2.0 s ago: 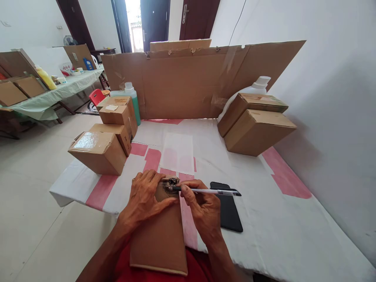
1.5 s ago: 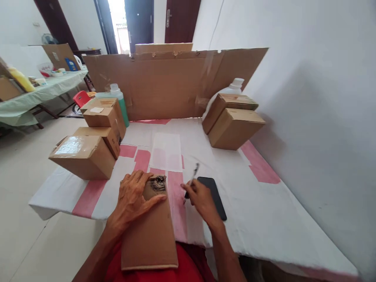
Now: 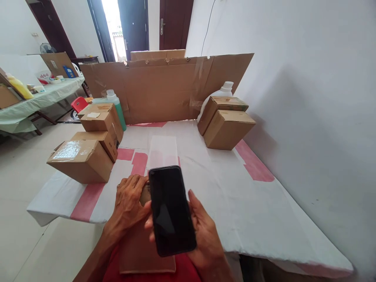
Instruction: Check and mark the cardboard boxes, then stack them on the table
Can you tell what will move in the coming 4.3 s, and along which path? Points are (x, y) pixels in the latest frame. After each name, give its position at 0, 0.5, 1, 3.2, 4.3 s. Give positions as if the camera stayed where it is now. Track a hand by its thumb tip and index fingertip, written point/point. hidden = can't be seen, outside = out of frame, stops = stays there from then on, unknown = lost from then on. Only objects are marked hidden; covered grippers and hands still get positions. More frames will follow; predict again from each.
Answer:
plain brown taped cardboard box: (141, 243) (132, 245) (135, 247) (116, 193) (64, 188)
black smartphone: (172, 210) (156, 205) (160, 205) (217, 201) (217, 201)
left hand: (150, 192)/(149, 189) (142, 187)/(147, 195) (141, 186)/(147, 191) (96, 211)/(100, 195) (128, 195)/(100, 169)
right hand: (188, 187)/(155, 198) (166, 188)/(142, 194) (170, 189)/(147, 190) (144, 211)/(143, 188) (233, 154)/(229, 152)

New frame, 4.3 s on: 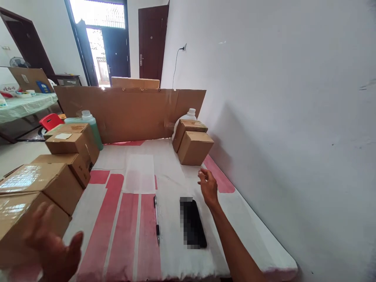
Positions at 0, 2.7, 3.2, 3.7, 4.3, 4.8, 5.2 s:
brown cardboard box with dark corner hole: (195, 148) (105, 191) (97, 255) (93, 259) (100, 252) (96, 250) (102, 250)
clear pen with black cap: (157, 219) (157, 219) (157, 219) (151, 211) (134, 224) (119, 222) (145, 215)
left hand: (90, 228)/(59, 199) (111, 213)/(93, 182) (87, 235)/(89, 206) (82, 239)/(83, 212) (108, 236)/(102, 206) (106, 237)/(100, 206) (101, 239)/(95, 207)

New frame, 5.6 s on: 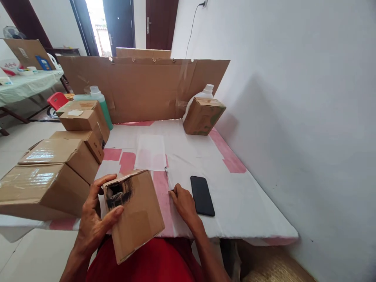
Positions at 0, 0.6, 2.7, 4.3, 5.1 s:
brown cardboard box with dark corner hole: (134, 215) (134, 212) (114, 208) (138, 191) (110, 145)
black smartphone: (202, 195) (201, 194) (138, 231) (205, 190) (205, 190)
right hand: (172, 190)/(174, 194) (194, 198)/(207, 196) (148, 204)/(113, 224) (146, 197)/(141, 189) (124, 128)/(120, 132)

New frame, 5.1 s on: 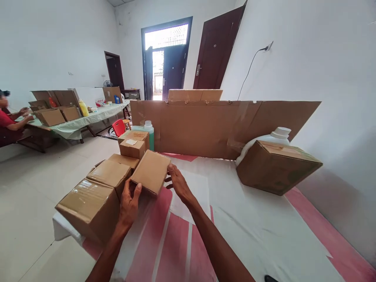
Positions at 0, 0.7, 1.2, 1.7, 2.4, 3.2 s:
cardboard box with green print: (276, 167) (276, 167) (276, 167) (232, 170) (176, 191) (173, 212)
left hand: (140, 183)/(138, 177) (181, 206)/(171, 188) (265, 158)/(246, 150) (231, 172)/(221, 162) (160, 228)/(153, 205) (181, 269)/(175, 216)
right hand: (171, 164)/(164, 165) (295, 171)/(303, 175) (320, 186)/(301, 185) (260, 191)/(256, 183) (200, 221)/(196, 206) (201, 235)/(189, 233)

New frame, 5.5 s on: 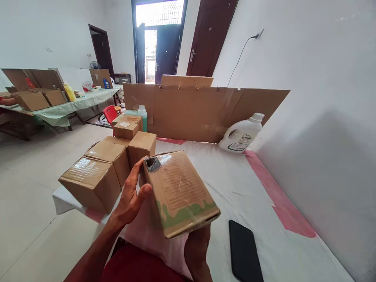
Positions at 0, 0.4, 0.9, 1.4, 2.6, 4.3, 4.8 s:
cardboard box with green print: (179, 193) (165, 200) (184, 224) (182, 234) (185, 243) hidden hidden
clear pen with black cap: (193, 202) (193, 202) (232, 212) (250, 257) (193, 209) hidden hidden
black smartphone: (244, 251) (244, 251) (244, 251) (244, 251) (244, 251) (173, 252) (183, 254)
left hand: (150, 185)/(148, 160) (150, 187)/(148, 165) (166, 207)/(158, 172) (172, 239)/(165, 184) (175, 241)/(162, 187) unknown

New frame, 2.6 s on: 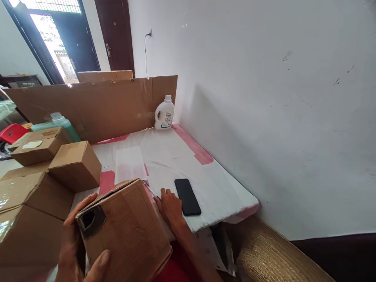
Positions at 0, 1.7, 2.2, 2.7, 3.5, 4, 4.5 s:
cardboard box with green print: (125, 233) hidden hidden (95, 233) (117, 203) (122, 194) (125, 188)
clear pen with black cap: (151, 192) hidden hidden hidden (150, 184) stops
black smartphone: (187, 197) (112, 254) (127, 244) (140, 234) (186, 192) (188, 193) (184, 190)
right hand: (158, 196)/(161, 194) (119, 222)/outside (126, 222)/(92, 244) (136, 210)/(96, 244) (183, 182)/(183, 189) (183, 187)/(189, 187) (130, 205)/(133, 186)

